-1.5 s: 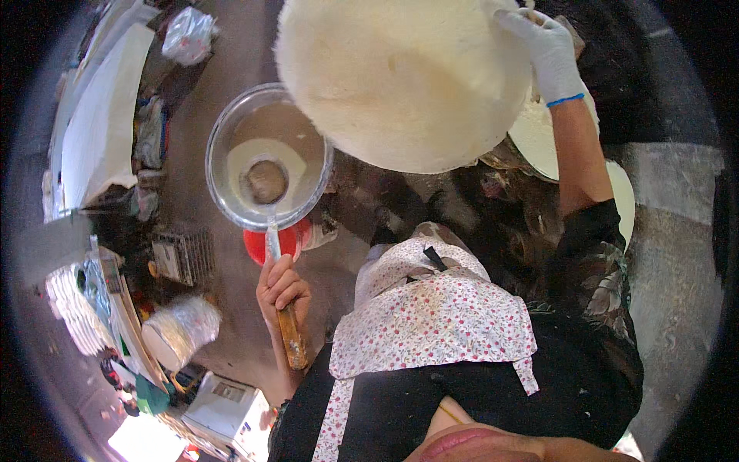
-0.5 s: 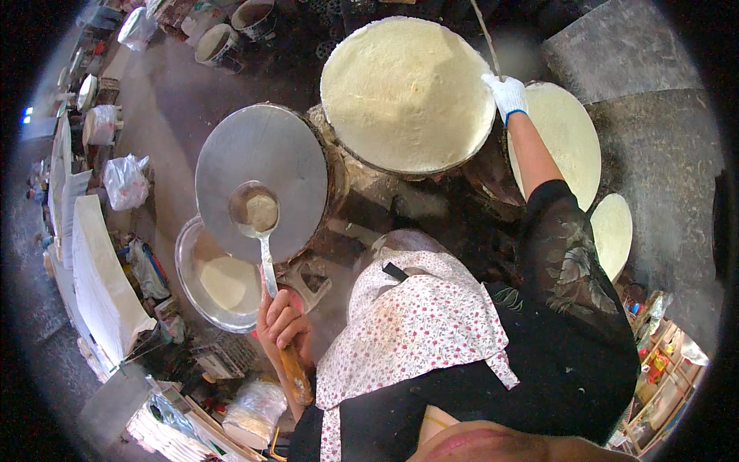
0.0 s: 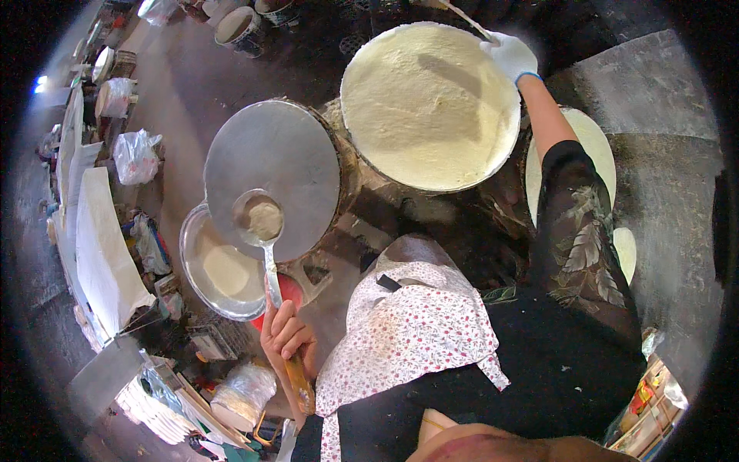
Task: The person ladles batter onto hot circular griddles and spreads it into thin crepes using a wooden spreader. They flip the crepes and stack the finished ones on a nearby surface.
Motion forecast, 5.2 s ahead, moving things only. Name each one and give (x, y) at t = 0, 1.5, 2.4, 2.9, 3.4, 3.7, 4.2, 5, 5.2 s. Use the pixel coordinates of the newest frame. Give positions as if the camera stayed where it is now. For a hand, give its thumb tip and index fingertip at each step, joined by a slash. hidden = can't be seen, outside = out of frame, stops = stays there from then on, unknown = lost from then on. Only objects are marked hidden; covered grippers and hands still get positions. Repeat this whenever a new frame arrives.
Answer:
metal ladle with wooden handle: (271, 275) (416, 134) (414, 174) (350, 173) (206, 222) (229, 226) (200, 257) (216, 234) (212, 248)
long flat wooden spreader: (468, 20) (533, 404) (465, 299) (452, 130) (435, 56) (482, 39) (523, 34) (201, 215) (203, 221)
large thin round crepe: (430, 106) (493, 366) (465, 349) (465, 349) hidden hidden hidden hidden hidden
left hand: (264, 303)/(267, 326) (394, 123)/(377, 135) (387, 159)/(358, 178) (319, 188)/(350, 175) (194, 243)/(189, 253) (213, 249)/(219, 242) (193, 280)/(191, 285) (213, 238)/(211, 232) (219, 252)/(220, 246)
right hand: (482, 45)/(485, 37) (521, 398)/(521, 401) (431, 321)/(437, 327) (425, 198)/(450, 177) (422, 111)/(441, 94) (463, 85)/(470, 70) (500, 38)/(510, 28) (224, 229)/(224, 213) (224, 228)/(222, 218)

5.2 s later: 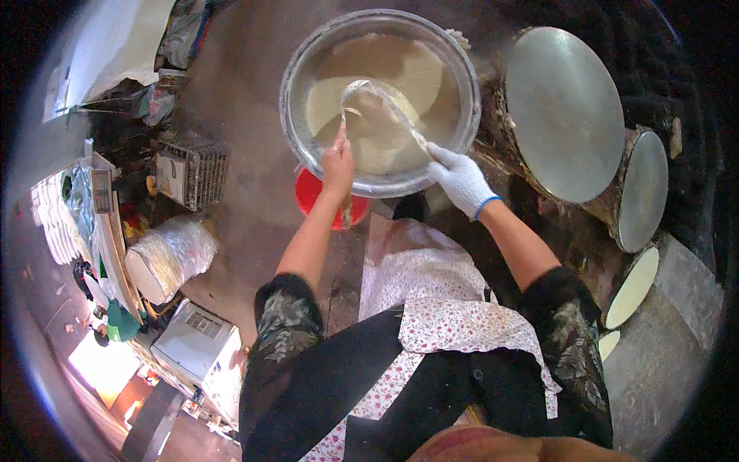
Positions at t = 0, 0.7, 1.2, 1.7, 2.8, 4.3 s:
metal ladle with wooden handle: (344, 133) (374, 155) (320, 188) (432, 102) (588, 132) (468, 100)
long flat wooden spreader: (406, 124) (419, 131) (477, 109) (585, 114) (603, 186) (605, 147)
left hand: (352, 147)/(354, 140) (350, 123)/(338, 179) (302, 191)/(288, 222) (425, 110)/(441, 99) (572, 142)/(591, 131) (493, 125)/(474, 109)
right hand: (435, 166)/(430, 148) (453, 241)/(459, 188) (491, 244)/(515, 197) (552, 229)/(574, 176) (577, 235)/(582, 223) (587, 166)/(594, 158)

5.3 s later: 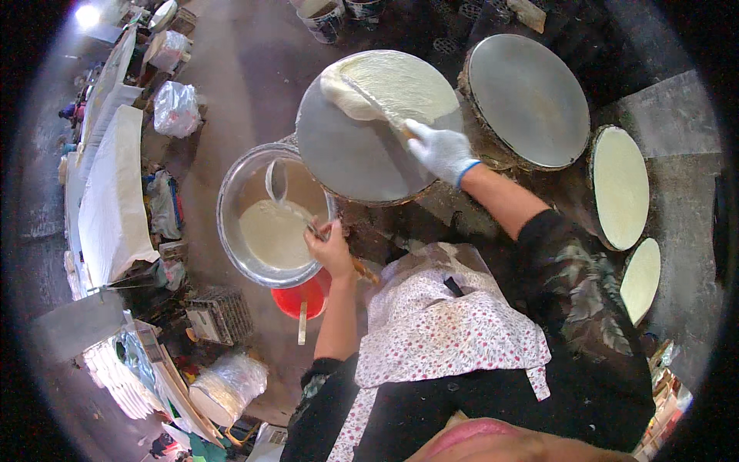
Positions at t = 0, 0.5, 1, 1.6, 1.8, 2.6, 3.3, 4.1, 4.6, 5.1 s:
metal ladle with wooden handle: (307, 222) (328, 247) (339, 256) (338, 264) (340, 270) (329, 227) (224, 285) (252, 281) (263, 267) (283, 271)
long flat wooden spreader: (379, 110) (390, 88) (353, 130) (377, 80) (357, 147) (369, 154) (303, 170) (376, 183) (349, 202) (403, 174)
left hand: (334, 222)/(317, 219) (349, 256)/(341, 243) (358, 271)/(354, 258) (361, 282)/(334, 266) (360, 285)/(336, 270) (347, 249)/(329, 229) (250, 310)/(218, 282) (271, 310)/(250, 284) (280, 298)/(260, 267) (303, 302)/(279, 271)
right hand: (417, 140)/(414, 121) (418, 130)/(411, 117) (413, 146)/(400, 135) (413, 120)/(403, 113) (409, 144)/(397, 139) (427, 149)/(411, 139) (333, 225)/(323, 192) (382, 224)/(382, 195) (390, 231)/(383, 205) (421, 220)/(412, 197)

